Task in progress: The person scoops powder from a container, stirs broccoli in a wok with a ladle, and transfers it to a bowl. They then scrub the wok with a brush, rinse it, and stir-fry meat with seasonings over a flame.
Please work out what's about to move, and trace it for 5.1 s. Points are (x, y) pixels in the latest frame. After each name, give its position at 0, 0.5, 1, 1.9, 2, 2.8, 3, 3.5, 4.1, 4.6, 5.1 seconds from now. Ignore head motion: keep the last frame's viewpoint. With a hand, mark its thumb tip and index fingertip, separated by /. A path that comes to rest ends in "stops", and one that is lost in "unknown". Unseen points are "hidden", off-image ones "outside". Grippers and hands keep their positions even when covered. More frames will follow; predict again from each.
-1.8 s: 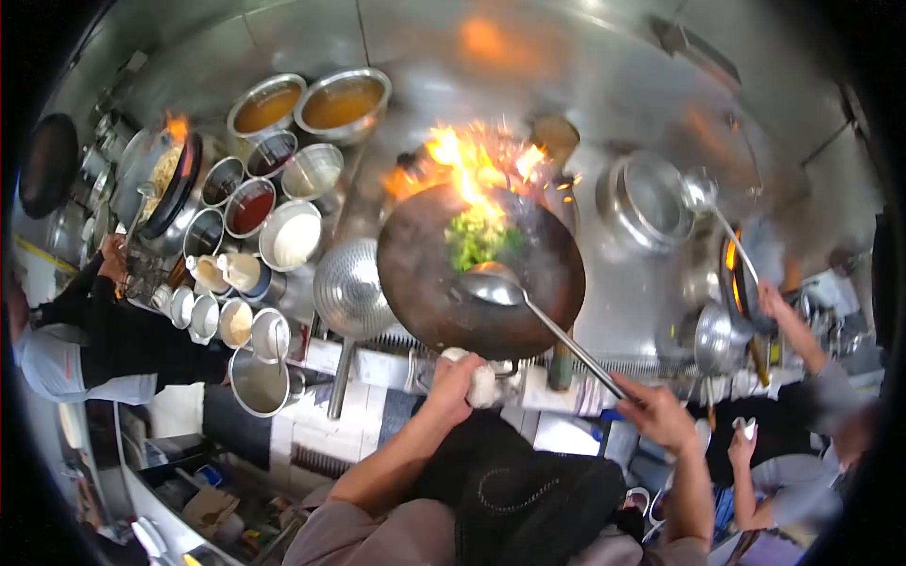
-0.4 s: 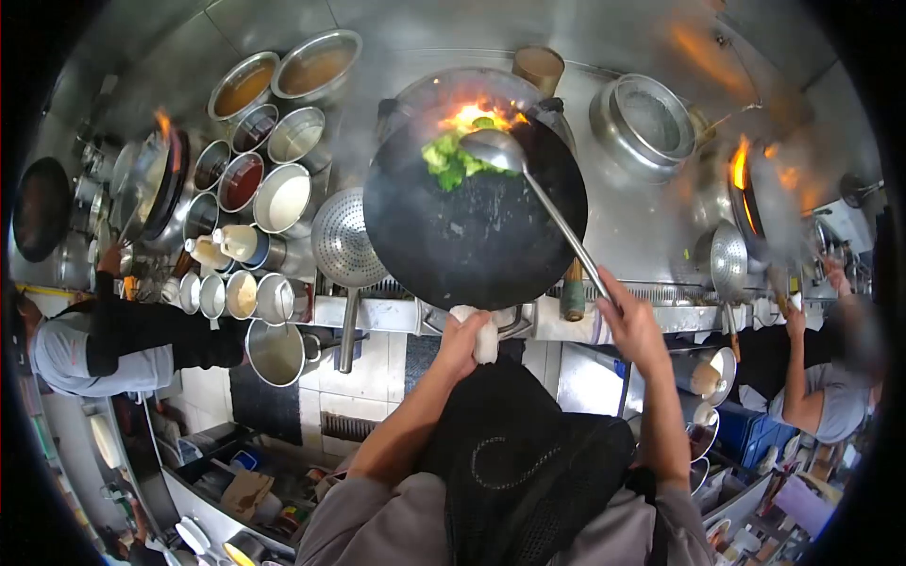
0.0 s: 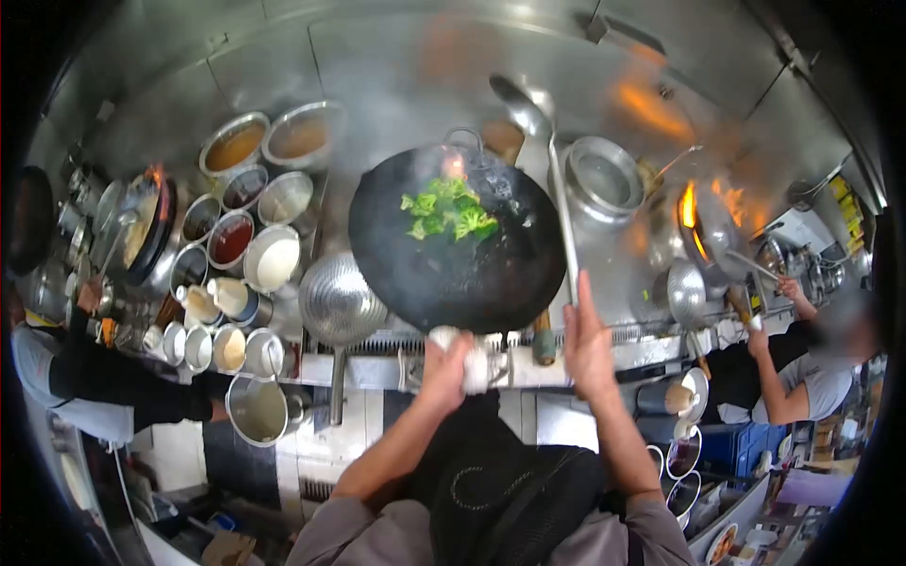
black wok: (457, 241) (459, 283) (449, 265) (457, 271) (459, 264) (454, 252) (457, 268) (453, 251) (458, 249) (447, 221) (445, 222)
steel ladle with wooden handle: (562, 205) (480, 303) (510, 310) (520, 302) (522, 303) (500, 303) (504, 308) (524, 344) (523, 274) (518, 286) (409, 414)
white cloth: (469, 362) (443, 384) (427, 355) (442, 363) (446, 358) (420, 357) (426, 365) (430, 368) (425, 369) (430, 313) (415, 486)
broccoli florets: (447, 211) (449, 245) (457, 242) (464, 231) (465, 233) (439, 222) (447, 229) (469, 276) (471, 176) (460, 206) (301, 455)
left hand: (467, 333)/(461, 321) (445, 357)/(445, 349) (428, 325)/(432, 323) (441, 329)/(446, 332) (441, 325)/(446, 327) (422, 339)/(414, 324) (432, 342)/(432, 339) (430, 348)/(417, 328) (424, 350)/(410, 327) (417, 284)/(429, 291) (384, 488)/(390, 482)
right hand: (565, 311)/(579, 274) (493, 319)/(489, 308) (535, 342)/(532, 329) (546, 322)/(538, 305) (549, 329)/(540, 312) (527, 332)/(514, 315) (532, 345)/(522, 322) (552, 376)/(546, 355) (556, 340)/(550, 308) (559, 342)/(547, 312) (506, 403)/(465, 388)

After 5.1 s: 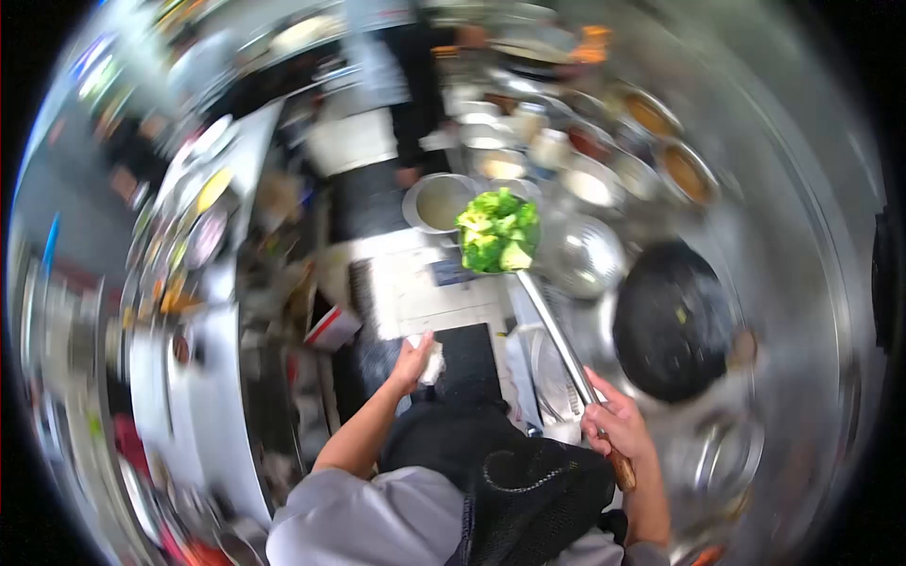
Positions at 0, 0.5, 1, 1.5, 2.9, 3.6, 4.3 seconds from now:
steel ladle with wooden handle: (552, 325) (231, 396) (185, 491) (194, 424) (733, 451) (719, 490) (707, 499)
white cloth: (429, 359) (325, 446) (276, 462) (277, 446) (544, 309) stops
broccoli florets: (498, 231) (147, 441) (168, 532) (165, 519) hidden hidden hidden
left hand: (430, 328)/(433, 334) (307, 422)/(316, 432) (260, 448)/(275, 453) (272, 429)/(276, 436) (546, 294)/(554, 257) (711, 357)/(716, 348) (651, 296)/(660, 284)
right hand: (586, 407)/(585, 369) (268, 419)/(258, 394) (195, 483)/(180, 482) (207, 426)/(205, 414) (712, 459)/(732, 458) (717, 507)/(716, 502) (705, 495)/(710, 493)

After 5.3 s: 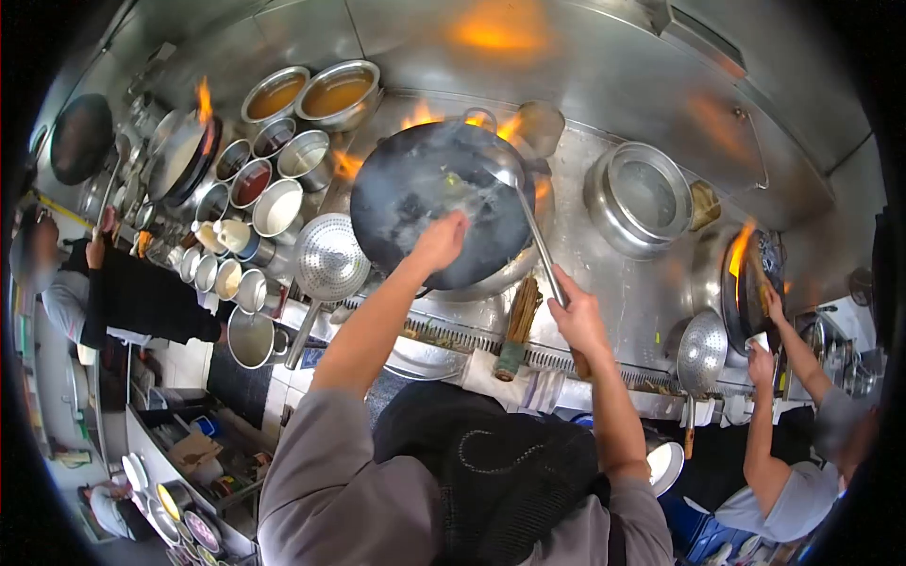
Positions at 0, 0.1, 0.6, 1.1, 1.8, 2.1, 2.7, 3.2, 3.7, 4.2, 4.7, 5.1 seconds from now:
steel ladle with wooden handle: (539, 243) (517, 240) (496, 241) (560, 331) (507, 301) stops
white cloth: (346, 332) (346, 332) (346, 332) (337, 314) (371, 297) (392, 292) (401, 301) stops
bamboo wok brush: (518, 330) (518, 330) (518, 330) (518, 330) (497, 360) (517, 357) (411, 212) (419, 217) (410, 204) (388, 232) (430, 192) (446, 177)
left hand: (462, 227)/(460, 223) (438, 265)/(433, 258) (339, 326)/(318, 307) (340, 304)/(352, 293) (357, 273)/(388, 281) (399, 274)/(408, 276) (411, 291)/(409, 277) (410, 290)/(410, 279) (408, 289)/(408, 283) (404, 285)/(404, 274) (405, 287)/(406, 277) (406, 292)/(408, 281)
right hand: (552, 301)/(556, 267) (529, 297)/(534, 263) (522, 320)/(525, 287) (542, 371)/(563, 348) (503, 385)/(536, 361) (512, 387)/(543, 365) (429, 233)/(442, 217) (430, 235)/(442, 213) (416, 224)/(430, 208) (414, 243)/(421, 229) (448, 217)/(456, 195) (452, 204)/(466, 188)

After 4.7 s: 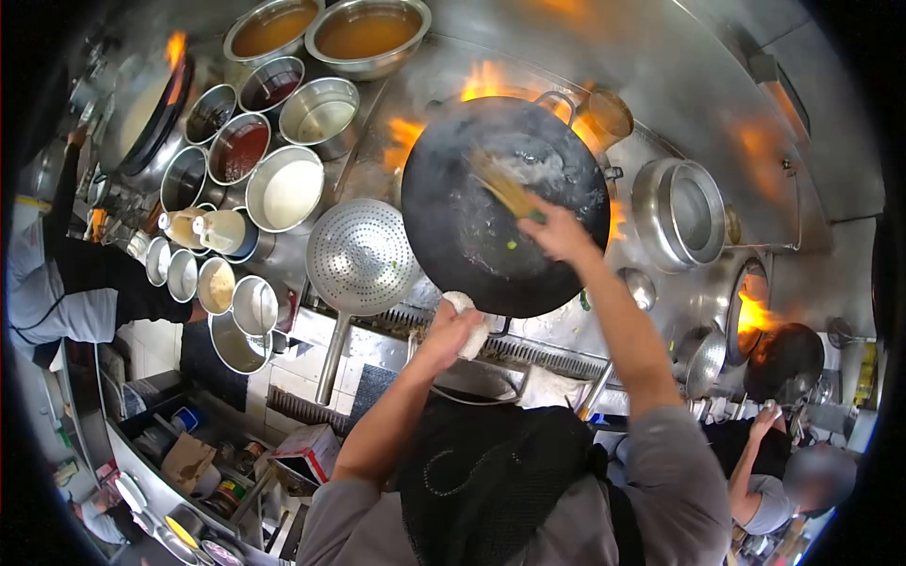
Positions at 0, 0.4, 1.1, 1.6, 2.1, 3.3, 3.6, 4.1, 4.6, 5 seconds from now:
bamboo wok brush: (507, 190) (530, 175) (491, 186) (533, 180) (555, 303) (539, 201) (541, 274) (487, 259) (475, 211) (549, 192)
right hand: (532, 228)/(537, 199) (540, 214)/(549, 191) (502, 225)/(515, 203) (542, 214)/(550, 190) (580, 323)/(576, 298) (542, 228)/(550, 206) (558, 297)/(565, 263) (506, 290)/(512, 261) (482, 245)/(495, 223) (567, 228)/(568, 210)

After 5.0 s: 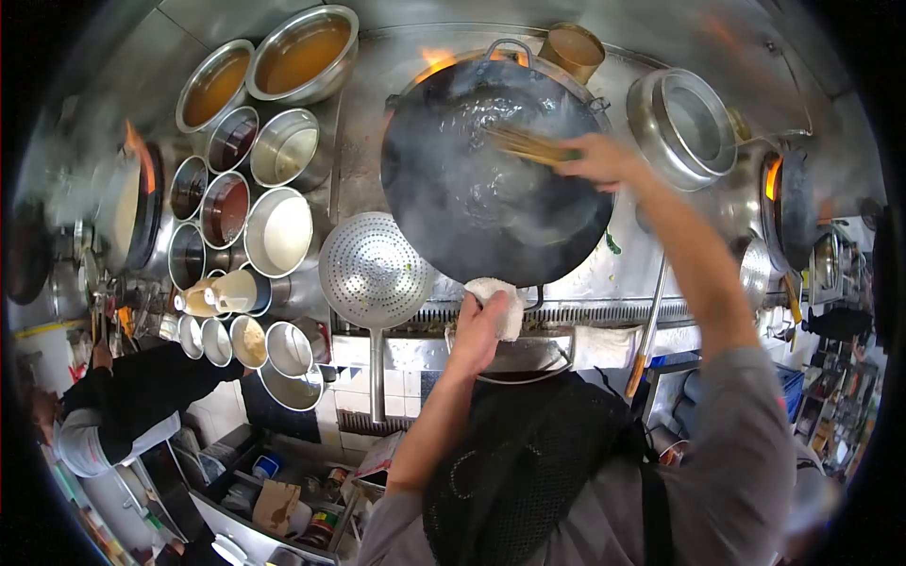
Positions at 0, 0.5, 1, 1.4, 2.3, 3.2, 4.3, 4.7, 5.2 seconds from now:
black wok: (497, 173) (498, 172) (496, 172) (497, 171) (507, 173) (568, 175) (513, 176) (504, 174) (587, 184)
white cloth: (501, 306) (501, 305) (502, 305) (503, 305) (506, 302) (550, 340) (504, 305) (499, 307) (500, 300)
bamboo wok brush: (535, 147) (511, 169) (499, 192) (509, 187) (634, 186) (643, 214) (726, 287) (685, 315) (584, 316)
left hand: (500, 291)/(500, 281) (502, 289)/(497, 282) (502, 290)/(500, 284) (504, 290)/(503, 283) (516, 281)/(511, 276) (570, 327)/(526, 305) (513, 283)/(506, 276) (506, 294)/(491, 280) (527, 326)/(487, 294)
right hand: (565, 179)/(562, 159) (536, 212)/(539, 177) (529, 229)/(530, 199) (535, 222)/(535, 185) (654, 224)/(656, 194) (665, 245)/(634, 212) (683, 323)/(731, 300) (646, 364)/(685, 336) (593, 324)/(598, 283)

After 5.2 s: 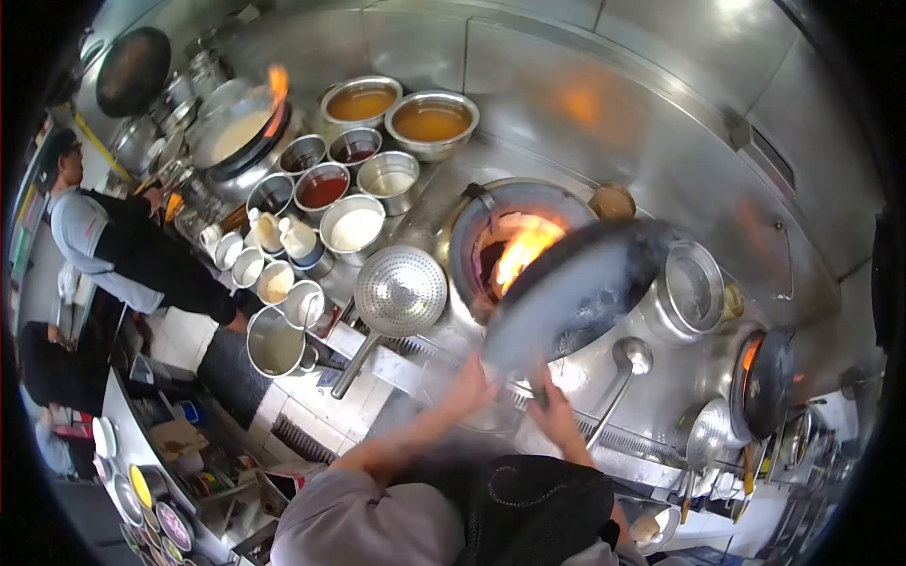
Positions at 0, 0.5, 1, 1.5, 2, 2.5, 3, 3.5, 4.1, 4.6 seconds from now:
black wok: (578, 293) (523, 264) stops
steel ladle with wooden handle: (609, 412) (609, 412) (609, 412) (609, 412) (609, 412) (609, 412) (609, 412) (609, 412) (616, 411) (525, 195)
white cloth: (481, 352) (484, 350) (485, 352) (487, 356) (486, 357) (485, 357) (420, 361) (399, 368) stops
bamboo wok brush: (539, 391) (684, 195) (500, 286) (484, 249) (498, 237) (529, 228) (675, 312) (547, 405) stops
left hand: (492, 377)/(474, 339) (489, 339)/(476, 331) (487, 329)/(478, 334) (490, 333)/(478, 337) (491, 334)/(479, 338) (489, 331)/(476, 338) (429, 344)/(424, 341) (405, 374)/(388, 354) (360, 469)/(354, 464) (317, 404)/(317, 404)
right hand: (545, 399)/(560, 368) (627, 210)/(661, 211) (526, 312)/(534, 291) (509, 288)/(514, 264) (520, 277)/(530, 259) (538, 264)/(561, 245) (629, 338)/(659, 338) (548, 418)/(577, 405) (606, 416)/(623, 406) (504, 245)/(535, 221)

